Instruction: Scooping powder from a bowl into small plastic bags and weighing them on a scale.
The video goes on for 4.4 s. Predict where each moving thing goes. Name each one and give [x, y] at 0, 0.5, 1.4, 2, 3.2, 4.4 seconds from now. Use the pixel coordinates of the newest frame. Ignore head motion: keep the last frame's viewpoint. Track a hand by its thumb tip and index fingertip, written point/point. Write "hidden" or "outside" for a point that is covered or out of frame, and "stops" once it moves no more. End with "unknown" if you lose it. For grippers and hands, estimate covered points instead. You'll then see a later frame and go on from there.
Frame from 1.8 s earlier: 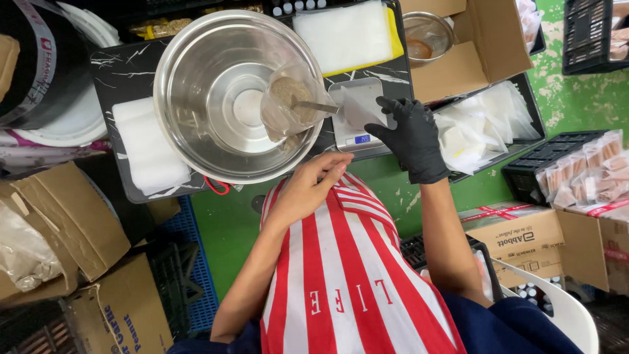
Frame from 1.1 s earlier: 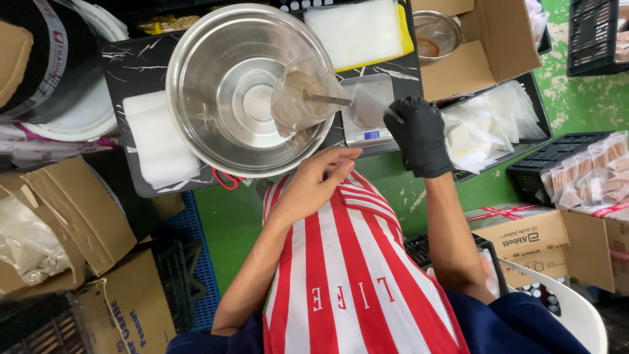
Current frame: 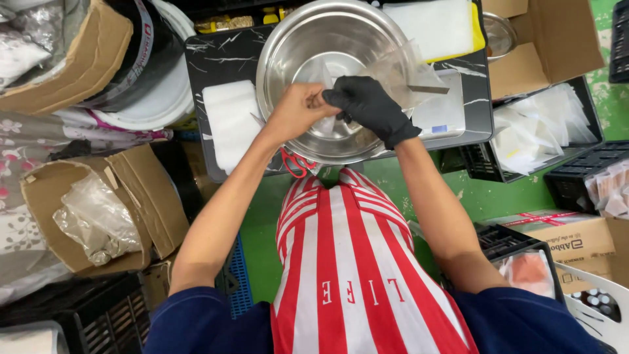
small translucent plastic bag: [322, 87] [328, 94] [336, 104] [345, 109] [338, 97] [343, 86]
metal spoon: [425, 88] [425, 88] [425, 88] [426, 72] [453, 75] [432, 82]
left hand: [340, 112]/[326, 112] [323, 105]/[316, 116] [347, 111]/[350, 80] [358, 156]/[344, 71] [352, 118]/[329, 62] [362, 107]/[327, 49]
right hand: [325, 97]/[333, 106] [330, 98]/[333, 109] [429, 88]/[440, 72] [463, 72]/[447, 71] [520, 70]/[494, 75] [483, 75]/[464, 81]

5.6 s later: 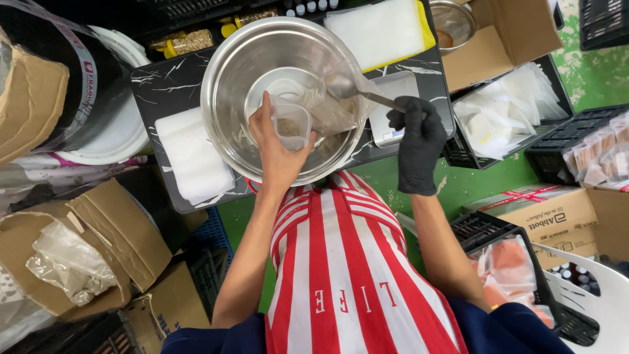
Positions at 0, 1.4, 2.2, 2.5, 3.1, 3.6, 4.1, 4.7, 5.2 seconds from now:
small translucent plastic bag: [290, 124] [340, 67] [428, 101] [421, 99] [421, 99] [434, 95] [479, 191] [165, 312] outside
metal spoon: [371, 96] [407, 103] [367, 108] stops
left hand: [314, 137]/[265, 93] [365, 97]/[316, 6] [431, 124]/[425, 70] [424, 151]/[405, 86] [385, 158]/[384, 126] [423, 147]/[433, 122] [484, 172]/[475, 182] outside/[148, 352] outside
right hand: [415, 100]/[402, 101] [459, 104]/[438, 106] [466, 127]/[464, 116] [461, 118]/[458, 106] [432, 147]/[442, 117] [443, 109]/[453, 108] [492, 175]/[502, 169] [204, 277]/[168, 284] outside

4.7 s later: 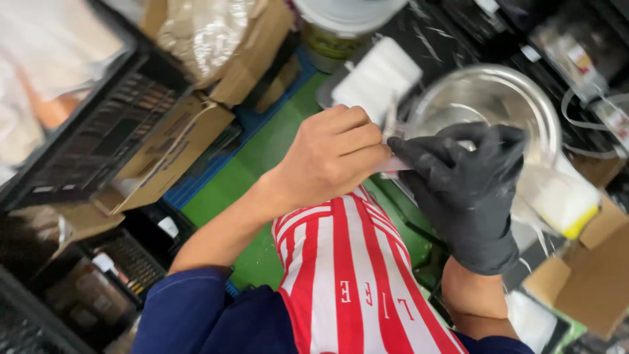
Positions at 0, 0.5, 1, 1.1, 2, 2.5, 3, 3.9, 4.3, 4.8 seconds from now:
small translucent plastic bag: [391, 148] [215, 100] [1, 77] outside outside outside hidden hidden hidden hidden
small translucent plastic bag: hidden hidden hidden hidden hidden hidden hidden [377, 82] [438, 168] [550, 233]
left hand: [381, 149]/[378, 154] [216, 129]/[207, 105] unknown
right hand: [407, 161]/[403, 135] [229, 69]/[222, 55] [259, 54]/[255, 45] [265, 63]/[256, 54] [282, 63]/[274, 53] [300, 81]/[291, 73] [315, 91]/[310, 82] [391, 214]/[394, 211] [480, 207]/[455, 176] [559, 266]/[572, 279]

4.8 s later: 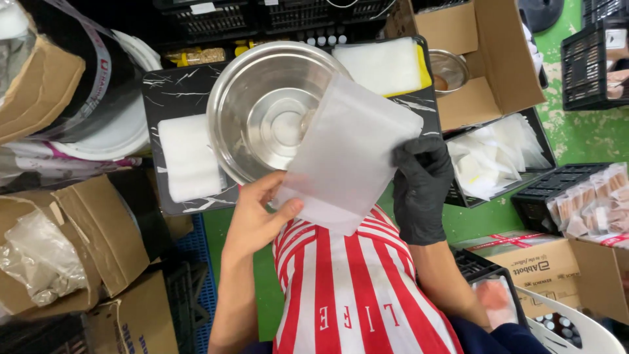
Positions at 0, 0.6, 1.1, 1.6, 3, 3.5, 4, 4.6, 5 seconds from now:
small translucent plastic bag: [349, 152] [350, 191] [306, 183] [274, 145] [279, 141] [273, 145] [294, 154] [244, 234] [259, 208]
left hand: [298, 193]/[300, 175] [339, 226]/[324, 231] [307, 224]/[288, 230] [279, 192]/[268, 203] [207, 126]/[203, 131] [218, 125]/[206, 134] [182, 141]/[174, 145] [274, 246]/[303, 195] [278, 211]/[295, 173]
right hand: [396, 153]/[412, 152] [354, 175]/[359, 174] [311, 220]/[311, 228] [292, 192]/[301, 199] [333, 156]/[332, 156] [327, 184]/[333, 172] [333, 187]/[329, 188] [269, 241]/[287, 240] [327, 169]/[316, 161]

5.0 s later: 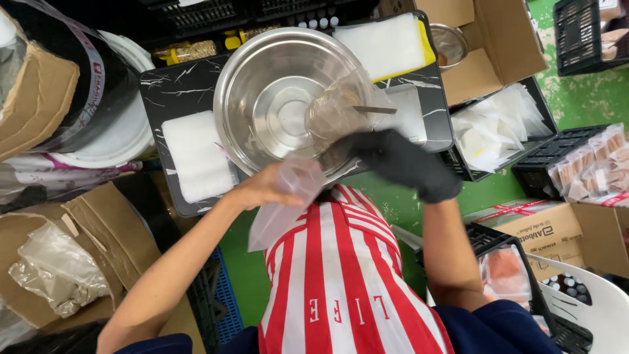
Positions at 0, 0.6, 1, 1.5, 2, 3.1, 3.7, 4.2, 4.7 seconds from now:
small translucent plastic bag: [285, 202] [296, 157] [314, 151] [318, 149] [314, 144] [317, 106] [307, 113] [327, 128] [323, 129]
metal spoon: [372, 109] [368, 96] [365, 88] [358, 100] [389, 107] [424, 102] [422, 91] [377, 116] [394, 105]
left hand: [305, 203]/[315, 164] [261, 128]/[288, 121] [277, 121]/[298, 117] [295, 112]/[306, 110] [294, 111]/[284, 111] [336, 135]/[325, 75] [327, 136]/[304, 87] [339, 157]/[325, 106] [337, 158]/[316, 102]
right hand: [352, 157]/[340, 150] [353, 102]/[349, 84] [370, 90]/[366, 87] [358, 105]/[349, 99] [409, 108]/[399, 103] [463, 109]/[449, 99] [438, 100]/[434, 92] [378, 115]/[368, 116] [421, 103]/[411, 100]

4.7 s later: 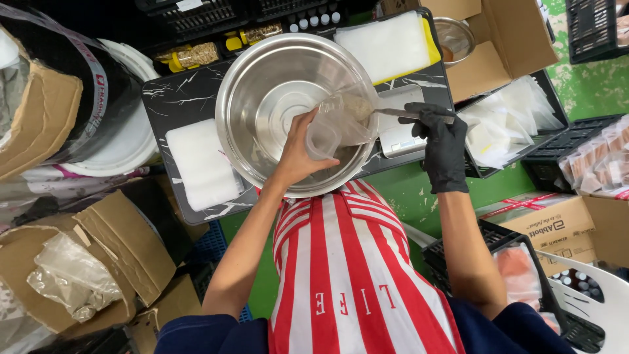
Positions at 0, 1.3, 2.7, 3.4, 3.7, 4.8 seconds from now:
small translucent plastic bag: [324, 136] [303, 116] [259, 108] [261, 122] [249, 130] [201, 122]
metal spoon: [395, 112] [366, 114] [398, 86] [349, 134] [346, 134] [326, 138]
left hand: [338, 165]/[316, 109] [322, 137]/[298, 85] [290, 125]/[236, 83] [285, 136]/[240, 99] [276, 133]/[227, 108] [231, 125]/[175, 96]
right hand: [423, 110]/[412, 106] [398, 126]/[379, 113] [422, 101]/[409, 88] [355, 132]/[348, 133] [356, 124]/[343, 127] [346, 135]/[340, 130]

